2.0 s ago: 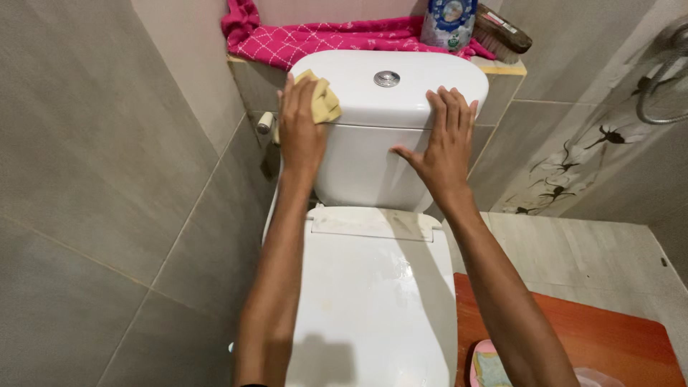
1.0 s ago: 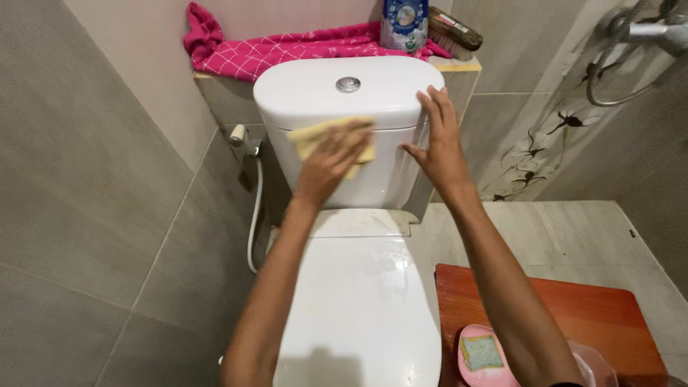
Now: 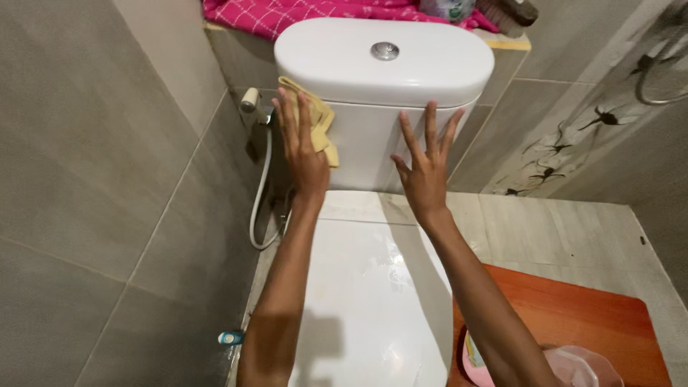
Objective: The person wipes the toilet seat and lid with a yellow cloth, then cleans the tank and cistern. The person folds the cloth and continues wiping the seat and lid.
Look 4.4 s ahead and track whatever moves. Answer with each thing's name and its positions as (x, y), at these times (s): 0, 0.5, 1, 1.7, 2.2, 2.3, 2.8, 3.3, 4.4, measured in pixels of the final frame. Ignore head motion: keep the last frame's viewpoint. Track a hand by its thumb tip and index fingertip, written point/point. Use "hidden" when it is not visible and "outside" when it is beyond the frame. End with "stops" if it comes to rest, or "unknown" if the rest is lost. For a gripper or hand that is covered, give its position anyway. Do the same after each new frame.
yellow cloth: (313, 119) (323, 156) (343, 153) (370, 185) (377, 221) (381, 222) (465, 126) (424, 122) (469, 101)
left hand: (307, 135)/(303, 94) (316, 172)/(339, 143) (354, 162)/(344, 135) (358, 203)/(369, 168) (360, 192)/(363, 186) (365, 192)/(364, 184) (354, 147)/(371, 107) (346, 128)/(354, 94) (343, 127)/(352, 88)
right hand: (393, 157)/(398, 113) (389, 158)/(393, 116) (387, 161)/(392, 121) (390, 191)/(408, 141) (396, 214)/(386, 207) (398, 214)/(390, 203) (446, 141)/(461, 120) (401, 152)/(402, 127) (471, 93)/(477, 79)

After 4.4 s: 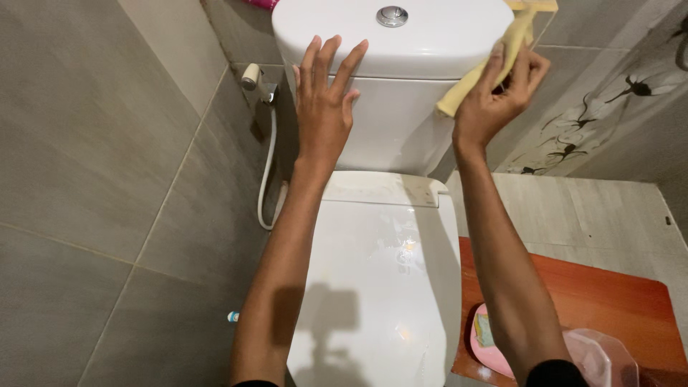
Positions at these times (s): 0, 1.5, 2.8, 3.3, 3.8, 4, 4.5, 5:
yellow cloth: (495, 62) (443, 45) (362, 131) (322, 73) (387, 134) (368, 161) (341, 147) (379, 167)
left hand: (356, 92)/(366, 45) (357, 97)/(357, 45) (366, 133)/(340, 98) (339, 92)/(311, 77) (381, 155)/(405, 128) (367, 181)/(384, 156) (352, 170)/(333, 143) (367, 178)/(389, 158)
right hand: (498, 53)/(506, 37) (418, 67)/(415, 42) (379, 116)/(374, 91) (427, 83)/(423, 44) (415, 93)/(419, 63) (413, 103)/(425, 65) (417, 178)/(441, 137) (415, 181)/(436, 143)

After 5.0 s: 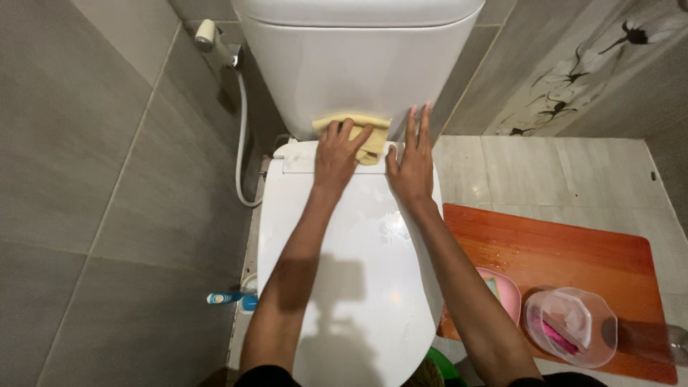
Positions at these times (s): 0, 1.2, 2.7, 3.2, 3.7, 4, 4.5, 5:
yellow cloth: (356, 134) (273, 118) (344, 140) (300, 144) (311, 139) (384, 128) (417, 122) (374, 143)
left hand: (344, 146)/(366, 124) (274, 118)/(260, 113) (334, 155)/(351, 141) (298, 162)/(302, 144) (309, 160)/(306, 140) (359, 143)/(362, 123) (414, 134)/(427, 115) (375, 158)/(381, 144)
right hand: (393, 148)/(414, 105) (397, 156)/(419, 112) (410, 157)/(410, 135) (408, 162)/(420, 135) (418, 162)/(440, 133) (424, 163)/(442, 129) (425, 168)/(446, 133) (410, 158)/(404, 139)

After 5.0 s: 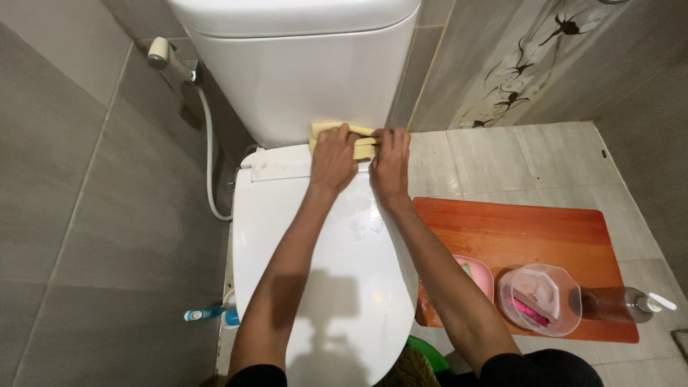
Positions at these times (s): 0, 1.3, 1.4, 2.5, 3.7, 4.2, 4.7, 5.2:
yellow cloth: (346, 140) (314, 157) (317, 154) (356, 159) (272, 155) (359, 144) (321, 163) (354, 145)
left hand: (349, 154)/(353, 140) (311, 178)/(322, 148) (312, 180)/(328, 150) (355, 189)/(356, 149) (284, 167)/(271, 143) (364, 163)/(360, 133) (325, 175)/(320, 149) (359, 164)/(351, 135)
right hand: (382, 152)/(374, 133) (371, 150)/(374, 147) (372, 154)/(372, 145) (386, 165)/(397, 141) (388, 165)/(404, 141) (391, 166)/(406, 141) (392, 169)/(403, 145) (387, 165)/(402, 143)

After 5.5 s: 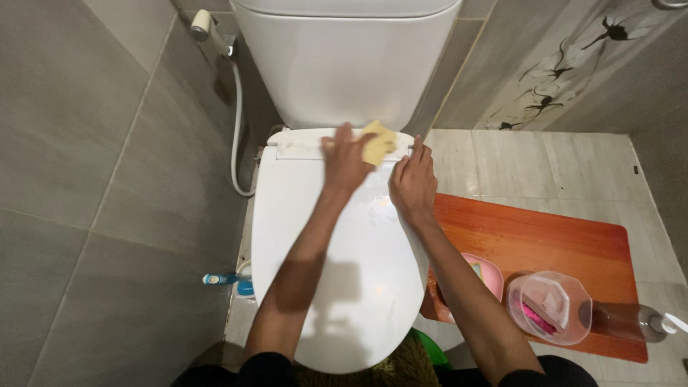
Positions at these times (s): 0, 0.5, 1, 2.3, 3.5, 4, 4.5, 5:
yellow cloth: (375, 143) (275, 127) (288, 138) (388, 249) (305, 241) (298, 219) (292, 139) (286, 191)
left hand: (376, 161)/(373, 134) (278, 138)/(268, 128) (302, 148)/(294, 127) (383, 271)/(405, 242) (311, 271)/(307, 232) (296, 238)/(292, 205) (280, 159)/(288, 128) (271, 214)/(287, 184)
right hand: (404, 159)/(419, 138) (401, 161)/(406, 140) (393, 161)/(393, 139) (413, 246)/(433, 216) (361, 283)/(364, 255) (351, 254)/(351, 226) (357, 254)/(355, 226) (357, 252)/(355, 225)

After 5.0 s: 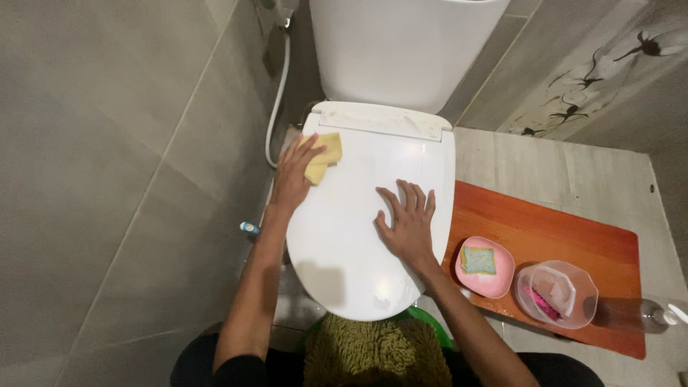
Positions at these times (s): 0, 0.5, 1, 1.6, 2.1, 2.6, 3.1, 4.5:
yellow cloth: (321, 155) (319, 194) (329, 123) (323, 174) (314, 217) (326, 254) (386, 287) (417, 259)
left hand: (304, 174)/(324, 148) (308, 217)/(319, 184) (320, 138)/(325, 110) (314, 194)/(326, 166) (311, 243)/(318, 211) (321, 282)/(325, 244) (380, 315)/(386, 280) (399, 276)/(433, 255)
right hand: (379, 216)/(380, 191) (371, 227)/(367, 197) (371, 226)/(365, 198) (372, 227)/(367, 202) (380, 236)/(380, 213) (387, 258)/(386, 242) (412, 272)/(405, 259) (445, 242)/(446, 228)

